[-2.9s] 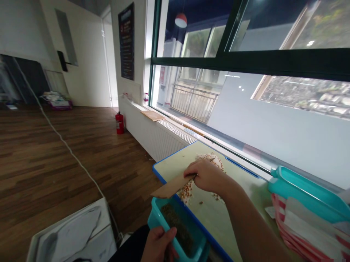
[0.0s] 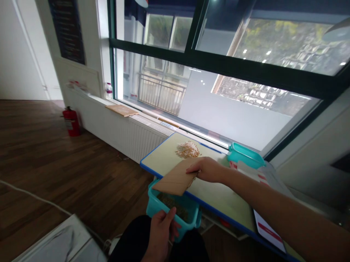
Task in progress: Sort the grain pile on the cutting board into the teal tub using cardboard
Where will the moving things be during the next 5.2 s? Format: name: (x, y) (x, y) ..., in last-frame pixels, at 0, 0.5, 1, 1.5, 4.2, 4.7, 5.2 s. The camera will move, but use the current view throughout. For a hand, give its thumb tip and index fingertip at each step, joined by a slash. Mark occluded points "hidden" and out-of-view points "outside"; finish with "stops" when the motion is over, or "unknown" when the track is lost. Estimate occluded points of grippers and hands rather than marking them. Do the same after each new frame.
brown cardboard piece: (178, 177) (178, 183) (180, 187) (181, 193) (226, 185) (210, 154) (198, 154)
teal plastic tub with grain: (173, 207) (178, 211) (178, 210) (180, 209) (183, 212) (180, 208) (180, 208)
left hand: (177, 207)/(177, 224) (181, 214)/(180, 229) (184, 211)/(182, 225) (188, 211)/(186, 224) (188, 212)/(187, 227) (185, 210)/(184, 224) (184, 208)/(185, 223)
right hand: (199, 174)/(185, 173) (199, 180)/(187, 176) (201, 183)/(189, 180) (205, 188)/(190, 184) (222, 165)/(222, 166) (219, 156)/(216, 151) (211, 154)/(206, 151)

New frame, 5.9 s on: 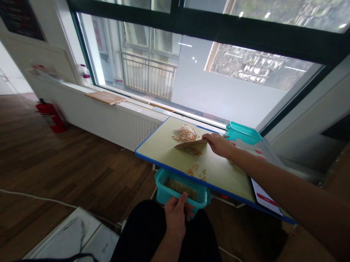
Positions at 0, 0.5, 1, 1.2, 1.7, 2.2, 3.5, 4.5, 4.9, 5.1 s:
brown cardboard piece: (194, 146) (197, 152) (198, 166) (199, 166) (206, 176) (213, 170) (225, 173) (209, 182) (211, 178) (212, 176)
teal plastic tub with grain: (182, 191) (188, 192) (193, 196) (194, 196) (196, 198) (197, 198) (188, 197) (187, 196) (183, 195) (184, 195)
small batch of grain: (194, 154) (198, 163) (199, 171) (199, 174) hidden hidden (207, 174) (201, 176) (194, 171) (191, 169)
left hand: (186, 191)/(187, 204) (194, 194)/(195, 206) (198, 197)/(198, 210) (199, 196)/(200, 209) (202, 196)/(202, 208) (203, 197)/(203, 210) (194, 199)/(195, 211) stops
right hand: (209, 142)/(201, 139) (212, 148)/(202, 145) (218, 159)/(206, 156) (220, 163)/(208, 160) (228, 172)/(215, 171) (238, 168)/(225, 165) (217, 156)/(216, 156) (202, 158)/(199, 159) unknown

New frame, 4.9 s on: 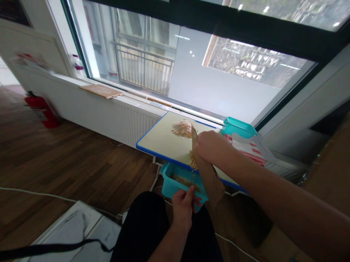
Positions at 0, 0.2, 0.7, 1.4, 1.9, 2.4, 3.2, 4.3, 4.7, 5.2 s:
brown cardboard piece: (211, 167) (212, 165) (168, 136) (180, 154) (193, 163) (190, 172) (222, 142) (214, 167) (218, 177) (218, 169)
teal plastic tub with grain: (184, 183) (185, 184) (185, 184) (185, 183) (187, 182) (190, 186) (196, 187) (190, 185) (188, 182) (185, 181)
left hand: (194, 185)/(195, 197) (194, 185)/(194, 196) (189, 183)/(191, 195) (190, 183)/(191, 194) (193, 183)/(193, 193) (199, 188)/(202, 198) (207, 190)/(210, 201) (199, 188)/(202, 199) (196, 183)/(198, 194) (192, 182)/(194, 193)

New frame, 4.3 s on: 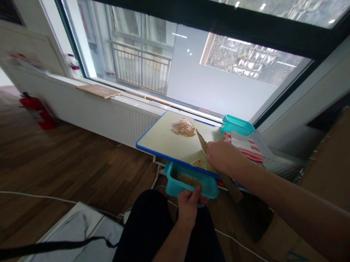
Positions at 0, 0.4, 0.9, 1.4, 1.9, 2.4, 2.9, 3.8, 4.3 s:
brown cardboard piece: (214, 164) (218, 173) (218, 165) (192, 149) (188, 163) (198, 157) (207, 156) (203, 167) (211, 168)
teal plastic tub with grain: (190, 183) (189, 180) (185, 179) (184, 178) (184, 180) (189, 181) (192, 182) (189, 181) (187, 181)
small batch of grain: (200, 163) (199, 163) (194, 161) (194, 161) (185, 178) (187, 180) (191, 179) (187, 179) (187, 179)
left hand: (199, 185)/(203, 196) (196, 180)/(199, 191) (192, 180)/(195, 191) (191, 181)/(194, 191) (192, 182)/(195, 192) (199, 184)/(202, 194) (201, 185)/(204, 194) (197, 184)/(200, 195) (196, 184)/(198, 194)
right hand: (209, 151)/(211, 154) (207, 148)/(210, 154) (214, 141)/(215, 145) (205, 149)/(195, 142) (208, 173)/(197, 165) (225, 168)/(211, 159) (226, 163)/(215, 153) (228, 179)/(211, 167) (239, 178)/(220, 167)

